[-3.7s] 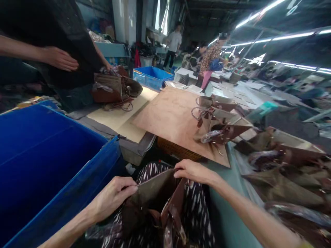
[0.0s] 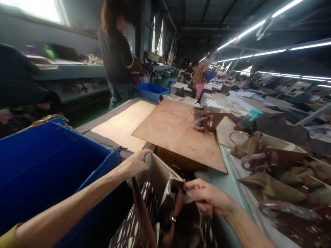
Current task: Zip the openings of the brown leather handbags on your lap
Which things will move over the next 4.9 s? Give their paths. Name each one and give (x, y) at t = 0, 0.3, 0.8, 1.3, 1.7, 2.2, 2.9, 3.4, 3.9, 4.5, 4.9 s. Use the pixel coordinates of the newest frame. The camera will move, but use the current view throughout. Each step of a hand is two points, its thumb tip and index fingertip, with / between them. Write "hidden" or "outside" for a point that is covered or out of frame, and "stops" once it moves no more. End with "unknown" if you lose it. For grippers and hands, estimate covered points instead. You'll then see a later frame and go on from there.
brown leather handbag: (167, 203) (164, 203) (160, 200) (154, 195) (155, 196) (164, 206) (174, 209) (177, 211) (179, 218) stops
left hand: (148, 169)/(155, 158) (146, 169)/(151, 163) (153, 162)/(153, 167) (139, 174)/(147, 158) (136, 174)/(149, 157) (136, 175)/(148, 175) (163, 181)/(169, 175) (173, 181)/(167, 188) (172, 188)/(166, 192) (170, 183)/(165, 187) (169, 184)/(164, 188)
right hand: (186, 193)/(184, 201) (198, 188)/(197, 179) (137, 217)/(134, 200) (157, 206)/(150, 208) (175, 185)/(178, 168) (192, 198)/(184, 194) (196, 201)/(186, 184) (198, 197)/(189, 187) (195, 194)/(192, 188) (193, 189)/(190, 191) (193, 188)/(190, 193)

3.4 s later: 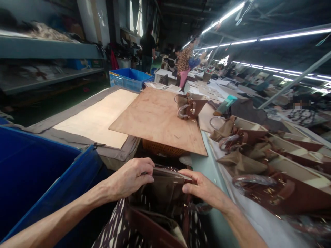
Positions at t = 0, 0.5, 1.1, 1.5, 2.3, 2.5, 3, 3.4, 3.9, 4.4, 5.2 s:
brown leather handbag: (159, 208) (161, 213) (161, 210) (160, 211) (159, 212) (158, 212) (155, 214) (153, 205) (149, 216) (152, 215) (152, 214)
left hand: (154, 177)/(147, 185) (154, 183)/(147, 188) (152, 178)/(146, 183) (151, 178)/(146, 184) (149, 178)/(144, 183) (148, 177)/(144, 183) (146, 180)/(144, 180) (129, 182)/(144, 165) (123, 184)/(143, 181) (139, 185)/(151, 169) (148, 182)/(152, 178)
right hand: (180, 189)/(172, 178) (178, 184)/(176, 178) (176, 179)/(173, 181) (176, 178)/(173, 183) (167, 176)/(168, 184) (166, 176)/(166, 182) (158, 175)/(156, 180) (158, 168)/(161, 173) (165, 179)/(166, 184) (167, 180)/(166, 182) (166, 179)/(166, 185)

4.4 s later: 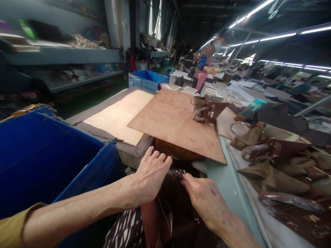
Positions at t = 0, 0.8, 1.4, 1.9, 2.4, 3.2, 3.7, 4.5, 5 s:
brown leather handbag: (168, 214) (168, 213) (170, 215) (170, 215) (171, 217) (176, 215) (165, 210) stops
left hand: (157, 182)/(168, 169) (165, 181)/(168, 177) (166, 179)/(168, 182) (168, 179)/(169, 183) (168, 179)/(168, 183) (169, 180)/(169, 183) (150, 180)/(159, 173) (149, 173)/(157, 176) (149, 171)/(158, 175)
right hand: (183, 182)/(182, 184) (182, 181)/(182, 188) (181, 185)/(184, 189) (177, 184)/(177, 188) (183, 184)/(185, 191) (197, 188)/(194, 196) (171, 179)/(167, 180) (164, 177)/(157, 173) (162, 173)/(159, 176)

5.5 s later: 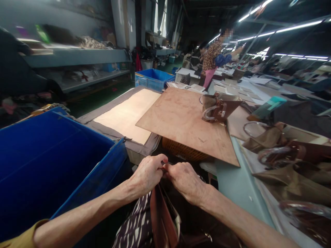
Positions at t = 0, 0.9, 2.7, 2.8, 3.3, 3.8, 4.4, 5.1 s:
brown leather handbag: (175, 215) (168, 193) (156, 210) (156, 210) (155, 214) (156, 214) (156, 215) (153, 217)
left hand: (158, 172)/(168, 166) (158, 181)/(154, 158) (144, 175)/(142, 185) (144, 176)/(143, 185) (149, 178)/(148, 185) (151, 180)/(149, 187) (153, 181)/(146, 190) (139, 171)/(139, 184)
right hand: (169, 174)/(166, 174) (182, 149)/(177, 151) (173, 185)/(175, 193) (172, 186)/(174, 194) (168, 186)/(170, 196) (169, 184)/(176, 194) (167, 185)/(173, 194) (155, 184)/(164, 194)

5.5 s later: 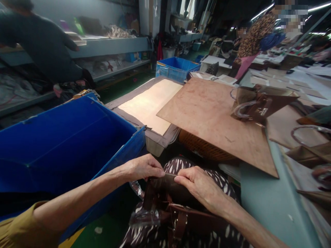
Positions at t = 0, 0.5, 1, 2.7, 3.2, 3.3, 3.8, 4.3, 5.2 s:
brown leather handbag: (176, 209) (177, 213) (179, 213) (212, 232) (198, 188) (194, 191) (190, 205) (191, 212) (182, 215)
left hand: (165, 175)/(162, 182) (164, 177)/(161, 186) (164, 176)/(159, 184) (274, 216)/(259, 208) (170, 181)/(171, 154) (163, 179)/(168, 160) (154, 172)/(166, 169) (155, 178)/(170, 176) (171, 179)/(180, 168)
right hand: (176, 177)/(186, 190) (175, 181)/(182, 194) (179, 182)/(188, 193) (221, 184)/(214, 186) (227, 184)/(217, 176) (224, 188)/(212, 185) (279, 213)/(267, 196) (223, 202)/(217, 199) (209, 207)/(217, 214)

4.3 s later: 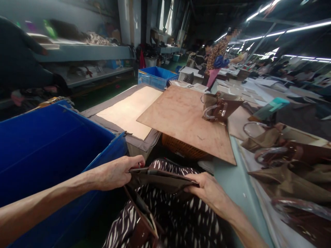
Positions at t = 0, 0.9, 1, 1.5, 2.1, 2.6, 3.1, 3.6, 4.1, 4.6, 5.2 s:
brown leather handbag: (160, 203) (151, 207) (152, 207) (152, 206) (152, 208) (151, 207) (151, 208) (151, 207) (152, 207) (151, 207) (151, 211)
left hand: (128, 177)/(143, 174) (144, 177)/(153, 166) (148, 179)/(154, 168) (148, 176)/(151, 174) (152, 174)/(152, 176) (148, 171)/(151, 176) (147, 170)/(147, 178) (148, 170)/(146, 179) (149, 171)/(146, 179) (146, 176)/(144, 180) (146, 176)/(146, 180)
right hand: (189, 189)/(185, 188) (175, 195)/(181, 199) (175, 193)/(181, 198) (173, 183)/(179, 196) (174, 181)/(183, 192) (173, 176)/(183, 189) (172, 176)/(182, 191) (171, 175)/(169, 177) (167, 175)/(170, 183) (157, 175)/(160, 183) (153, 175)/(153, 182)

